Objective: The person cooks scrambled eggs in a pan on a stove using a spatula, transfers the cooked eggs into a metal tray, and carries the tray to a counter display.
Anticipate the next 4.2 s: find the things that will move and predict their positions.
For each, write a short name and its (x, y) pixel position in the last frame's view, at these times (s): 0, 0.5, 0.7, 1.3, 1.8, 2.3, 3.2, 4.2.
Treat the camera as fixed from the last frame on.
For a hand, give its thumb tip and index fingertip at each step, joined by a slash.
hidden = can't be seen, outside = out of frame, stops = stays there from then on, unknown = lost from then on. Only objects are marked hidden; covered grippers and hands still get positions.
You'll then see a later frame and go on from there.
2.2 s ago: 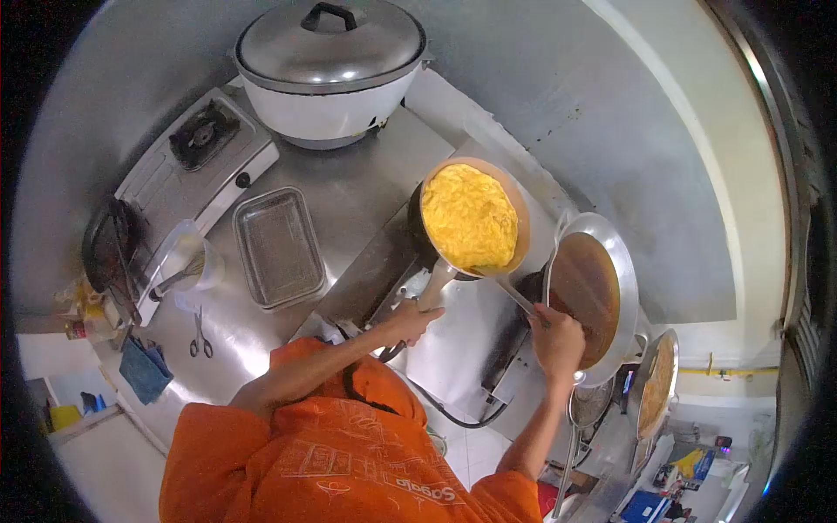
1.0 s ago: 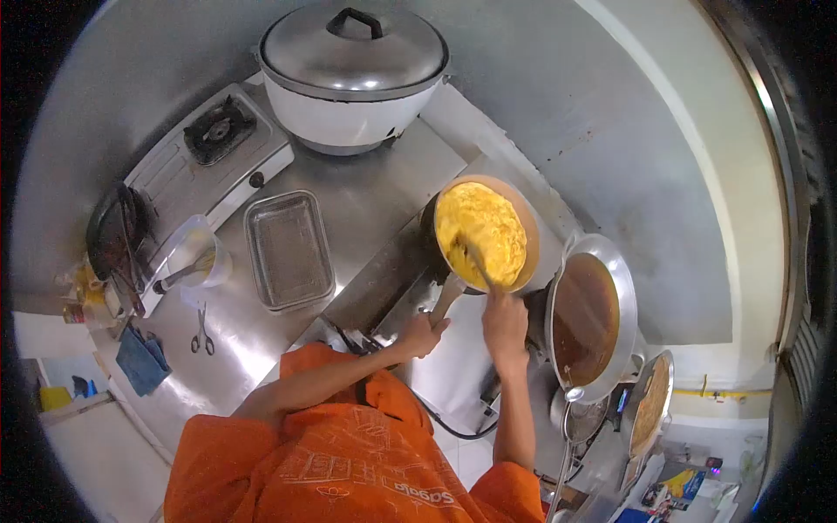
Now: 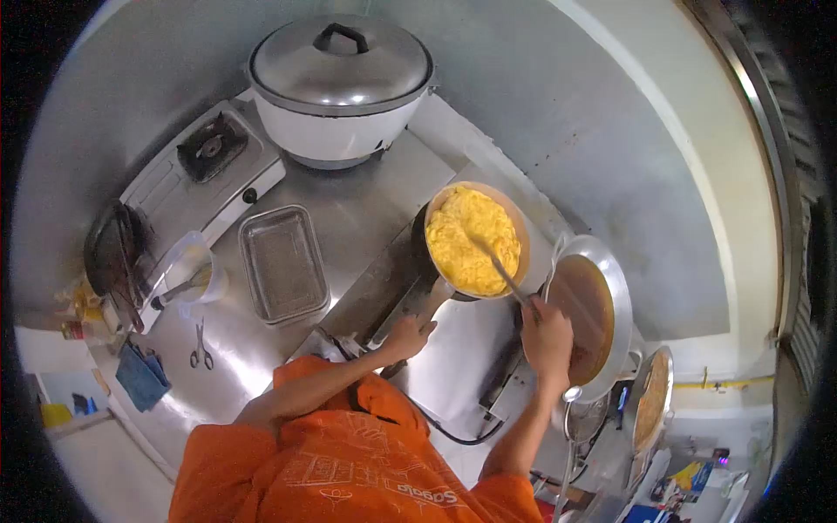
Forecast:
slotted spatula: (500, 267) (521, 300) (507, 269) (494, 308) (481, 269) (481, 269) (490, 263) (487, 309)
right hand: (527, 308)/(532, 303) (545, 335)/(552, 319) (526, 292)/(529, 288) (517, 333)/(522, 335) (495, 300)/(498, 304) (510, 300)/(507, 303) (503, 296)/(507, 297) (519, 332)/(518, 327)

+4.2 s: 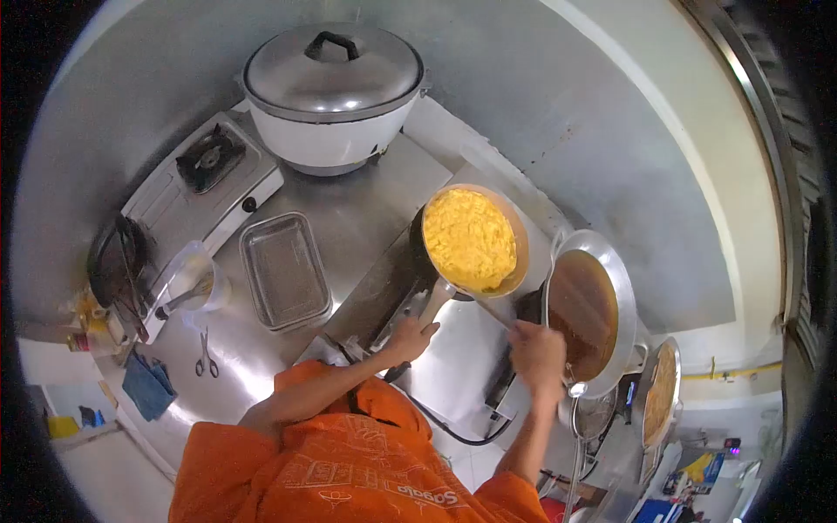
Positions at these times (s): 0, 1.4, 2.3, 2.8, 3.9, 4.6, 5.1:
slotted spatula: (487, 306) (489, 290) (498, 279) (491, 268) (459, 278) (462, 244) (464, 261)
right hand: (519, 328)/(518, 323) (505, 310)/(511, 304) (517, 304)/(521, 297) (507, 302)/(511, 304) (496, 303)/(493, 299) (478, 271)/(481, 266) (489, 292)/(491, 280)

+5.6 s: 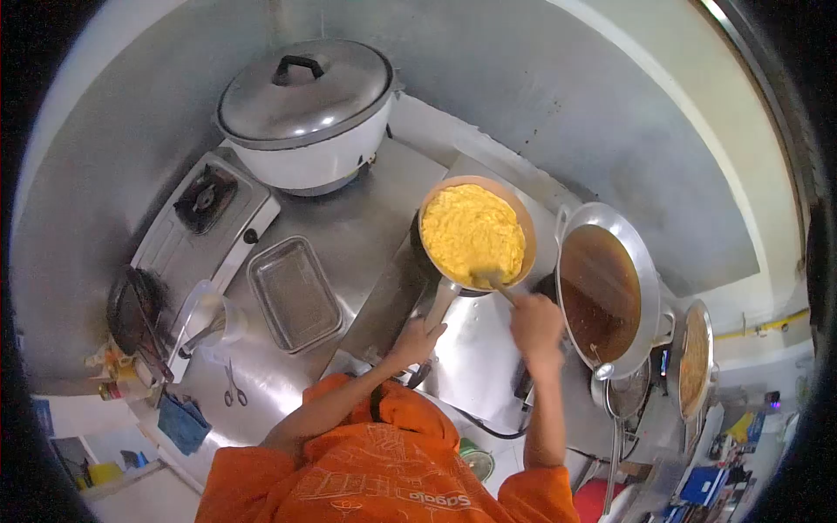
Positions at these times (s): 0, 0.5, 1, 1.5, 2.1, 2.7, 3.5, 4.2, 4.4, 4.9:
slotted spatula: (501, 288) (516, 260) (519, 268) (489, 300) (468, 251) (456, 273) (498, 239) (505, 255) (537, 275) (515, 295)
right hand: (521, 310)/(518, 307) (536, 276)/(539, 269) (548, 292)/(550, 279) (517, 310)/(519, 310) (491, 288)/(494, 289) (495, 293)/(495, 296) (515, 263)/(522, 263) (528, 270)/(532, 268) (567, 296)/(569, 282) (544, 315)/(545, 305)

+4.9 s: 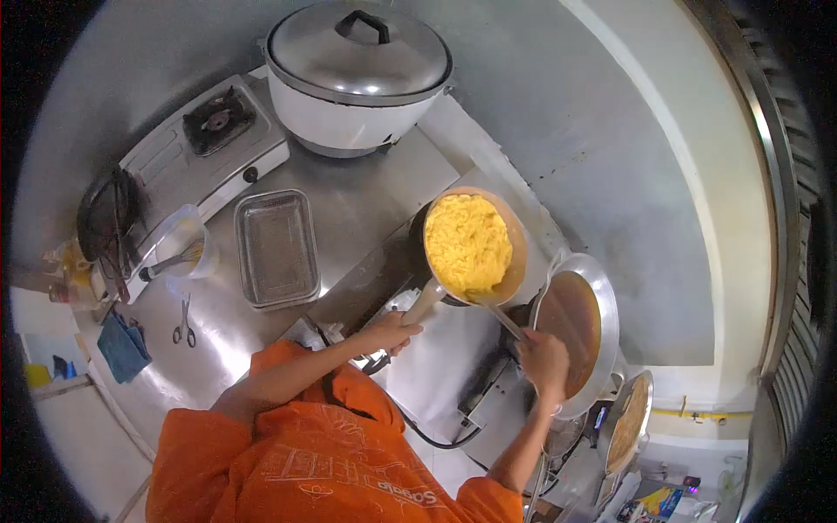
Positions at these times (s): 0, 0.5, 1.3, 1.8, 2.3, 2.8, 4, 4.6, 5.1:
slotted spatula: (501, 316) (488, 276) (496, 275) (490, 269) (476, 273) (518, 281) (511, 291) (516, 269) (520, 287)
left hand: (422, 329)/(412, 335) (420, 330)/(409, 332) (422, 328)/(408, 333) (421, 327)/(408, 330) (419, 327)/(404, 326) (417, 320)/(405, 318) (418, 321)/(403, 331) stops
right hand: (522, 343)/(525, 334) (496, 308)/(501, 302) (508, 300)/(514, 302) (502, 296)/(506, 298) (493, 309)/(493, 311) (533, 312)/(532, 316) (529, 319)/(533, 311) (527, 294)/(525, 290) (533, 317)/(528, 310)

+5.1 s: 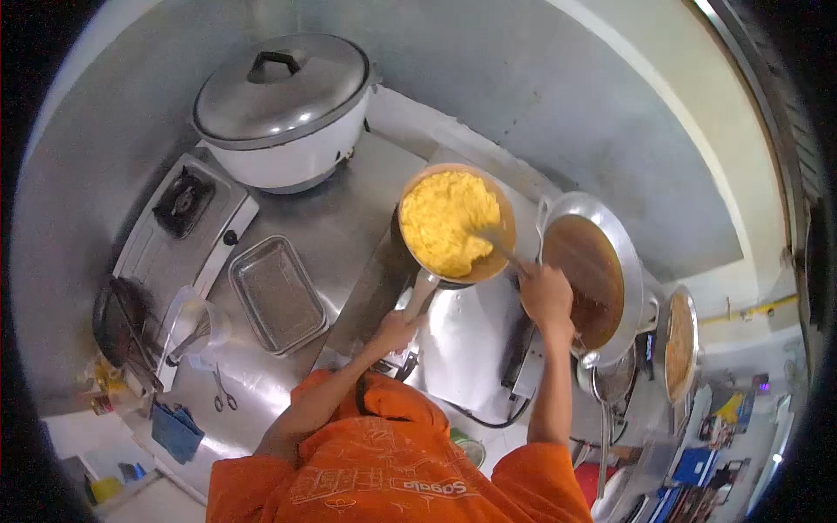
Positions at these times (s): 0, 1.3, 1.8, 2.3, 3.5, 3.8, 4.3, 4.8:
slotted spatula: (506, 252) (459, 272) (465, 242) (488, 228) (470, 229) (442, 261) (446, 225) (436, 240)
right hand: (530, 278)/(523, 273) (480, 280)/(481, 280) (481, 261)/(484, 260) (516, 250)/(518, 242) (488, 258)/(494, 265) (459, 281)/(462, 283) (462, 252)/(468, 252) (449, 270)/(458, 270)

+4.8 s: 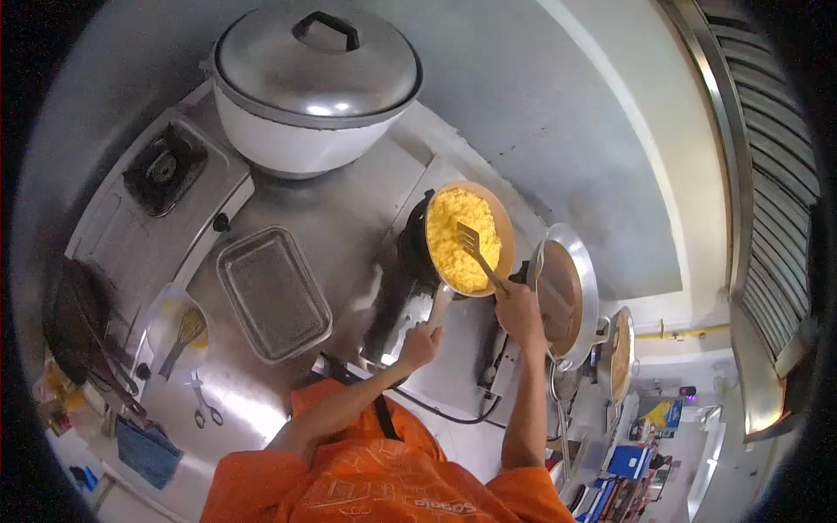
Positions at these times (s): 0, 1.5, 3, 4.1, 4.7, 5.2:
slotted spatula: (484, 264) (522, 279) (495, 294) (487, 259) (495, 296) (511, 293)
left hand: (444, 327)/(431, 332) (427, 336)/(425, 324) (449, 332)/(436, 336) (443, 330)/(432, 334) stops
right hand: (496, 293)/(499, 292) (536, 289)/(534, 282) (510, 313)/(513, 314) (501, 278)/(506, 284) (517, 305)/(519, 304) (527, 302)/(532, 306)

